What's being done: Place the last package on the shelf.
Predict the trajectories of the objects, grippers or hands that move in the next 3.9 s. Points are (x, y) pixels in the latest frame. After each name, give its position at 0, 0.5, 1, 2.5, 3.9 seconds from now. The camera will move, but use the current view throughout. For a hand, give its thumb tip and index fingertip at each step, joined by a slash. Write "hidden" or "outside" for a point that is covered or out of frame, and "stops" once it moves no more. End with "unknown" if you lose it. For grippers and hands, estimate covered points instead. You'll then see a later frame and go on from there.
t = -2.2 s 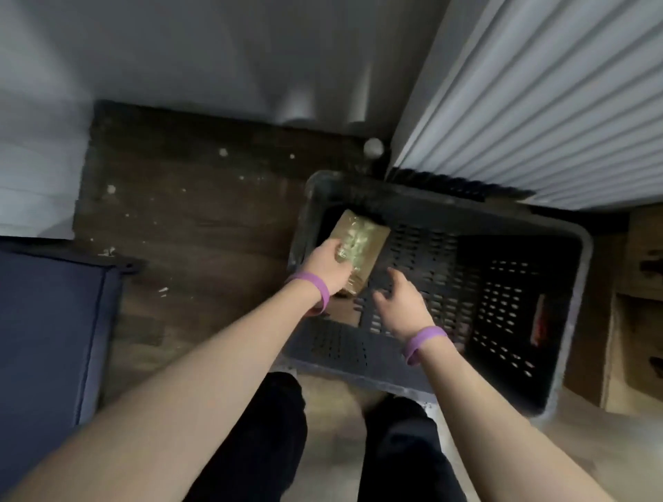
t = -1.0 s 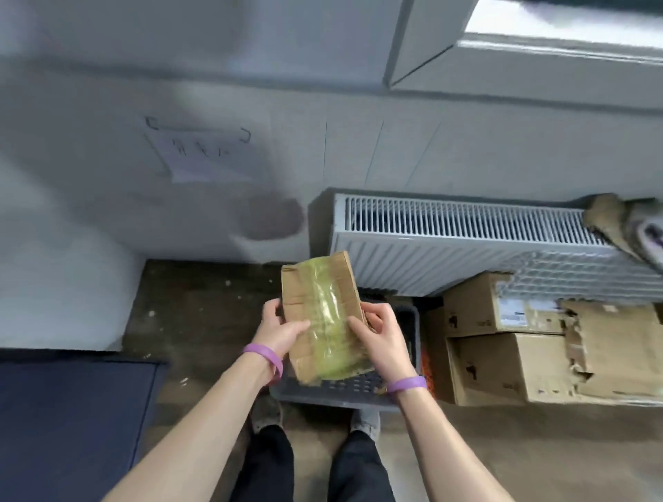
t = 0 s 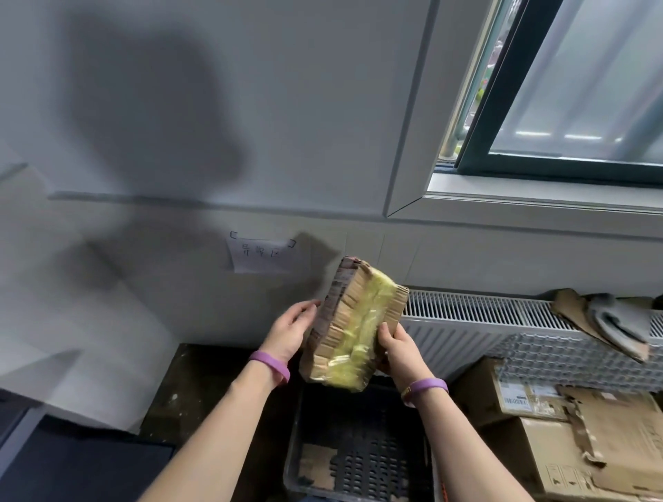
narrow taped parcel with barcode label: (352, 324) (339, 322) (343, 324) (126, 448) hidden
left hand: (319, 308)/(322, 302) (326, 317)/(324, 316) (331, 329)/(325, 322) outside unknown
right hand: (377, 322)/(369, 320) (355, 310)/(334, 318) (342, 326)/(335, 311) (128, 431)/(123, 423) unknown

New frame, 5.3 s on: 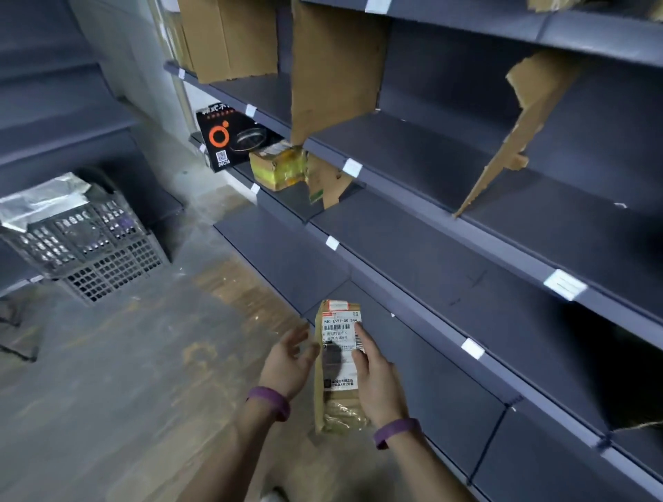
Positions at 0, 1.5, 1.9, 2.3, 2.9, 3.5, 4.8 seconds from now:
narrow taped parcel with barcode label: (340, 365) (340, 235) (356, 227) (362, 234) (361, 225) (365, 225) (368, 217)
left hand: (318, 343)/(310, 322) (328, 232)/(340, 222) (351, 214)/(365, 207) (353, 223)/(369, 212) (337, 238)/(353, 221) (343, 235)/(359, 216) (226, 165)/(242, 138)
right hand: (354, 350)/(354, 322) (337, 236)/(355, 213) (360, 216)/(366, 213) (367, 220)/(375, 216) (345, 238)/(361, 222) (354, 240)/(370, 220) (247, 178)/(284, 155)

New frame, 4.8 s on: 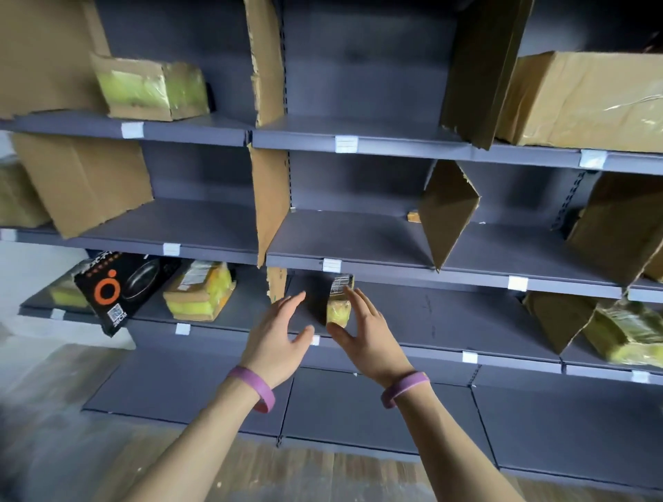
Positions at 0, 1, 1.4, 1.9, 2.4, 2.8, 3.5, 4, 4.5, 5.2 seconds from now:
tall brown box with yellow tape: (19, 195) (19, 195) (19, 195) (19, 195) (19, 195) (17, 184) (30, 185) (25, 183) stops
left hand: (309, 320)/(305, 286) outside outside outside outside outside outside outside (17, 287)/(32, 266) (45, 297)/(66, 277)
right hand: (328, 321)/(345, 283) outside outside outside outside/(6, 188) (1, 218)/outside (14, 223)/(7, 188) (14, 252)/(13, 227) (39, 297)/(53, 276) (64, 302)/(77, 281)

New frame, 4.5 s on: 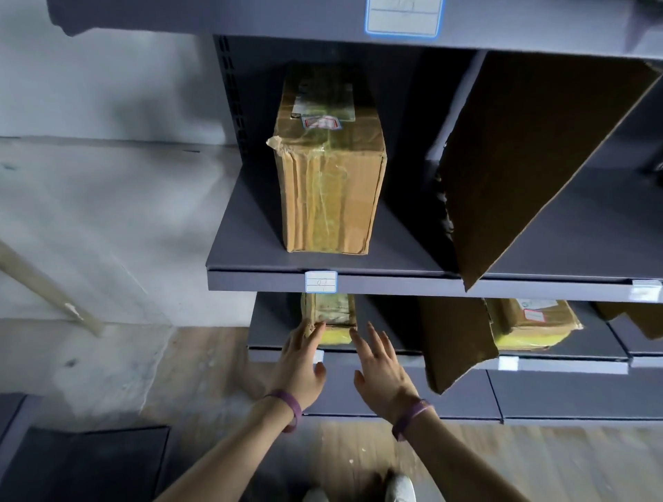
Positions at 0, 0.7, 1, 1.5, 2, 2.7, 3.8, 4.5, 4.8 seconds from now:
brown parcel with yellow end and white label: (531, 323) (531, 323) (531, 323) (531, 323) (531, 323) (531, 323) (539, 324) (544, 315) (545, 310)
left hand: (322, 355)/(322, 314) (308, 341)/(312, 302) (309, 339)/(313, 302) (333, 349)/(321, 311) (417, 446)/(389, 393) (627, 438)/(604, 383) (531, 348)/(520, 305) (537, 339)/(524, 301) (597, 355)/(573, 313)
right hand: (359, 366)/(353, 323) (346, 348)/(339, 310) (349, 345)/(339, 306) (352, 361)/(353, 318) (441, 462)/(442, 399) (642, 453)/(643, 397) (582, 353)/(565, 309) (587, 345)/(570, 304) (626, 358)/(612, 310)

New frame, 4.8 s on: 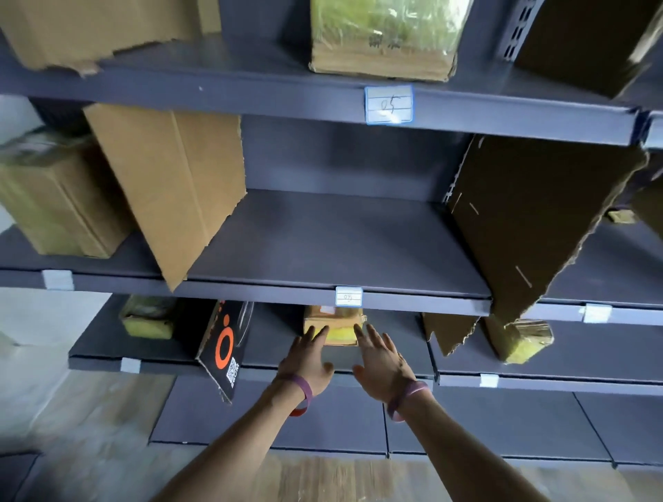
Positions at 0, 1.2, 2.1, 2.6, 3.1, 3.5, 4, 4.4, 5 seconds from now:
small box with wide yellow tape band: (385, 36) (385, 36) (390, 1) (381, 0) (381, 0) (381, 0) hidden hidden hidden
left hand: (330, 359)/(324, 321) (337, 112)/(328, 20) (349, 57)/outside (423, 72)/outside outside outside (598, 376)/(580, 338) (552, 369)/(541, 335) (541, 355)/(529, 327)
right hand: (356, 363)/(357, 320) (464, 145)/(483, 42) (414, 59)/outside (483, 108)/(519, 27) outside outside (599, 388)/(591, 348) (565, 372)/(559, 336) (548, 357)/(537, 329)

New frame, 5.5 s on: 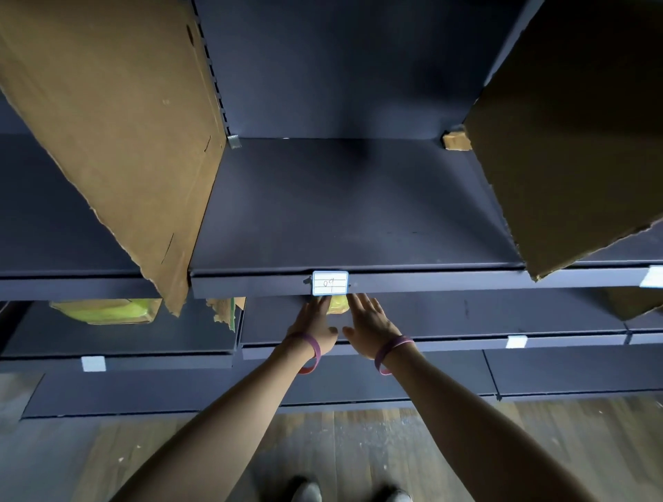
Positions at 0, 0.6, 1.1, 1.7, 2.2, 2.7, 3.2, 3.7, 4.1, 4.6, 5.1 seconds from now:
narrow taped parcel with barcode label: (338, 303) (348, 293) (348, 293) (348, 293) (348, 293) (348, 293) (348, 293) (348, 293) (348, 293) (348, 293) hidden
left hand: (333, 326)/(333, 289) (472, 373)/(464, 323) outside outside outside outside outside outside outside outside outside
right hand: (345, 325)/(348, 290) (493, 370)/(505, 317) outside outside outside outside outside outside outside outside outside

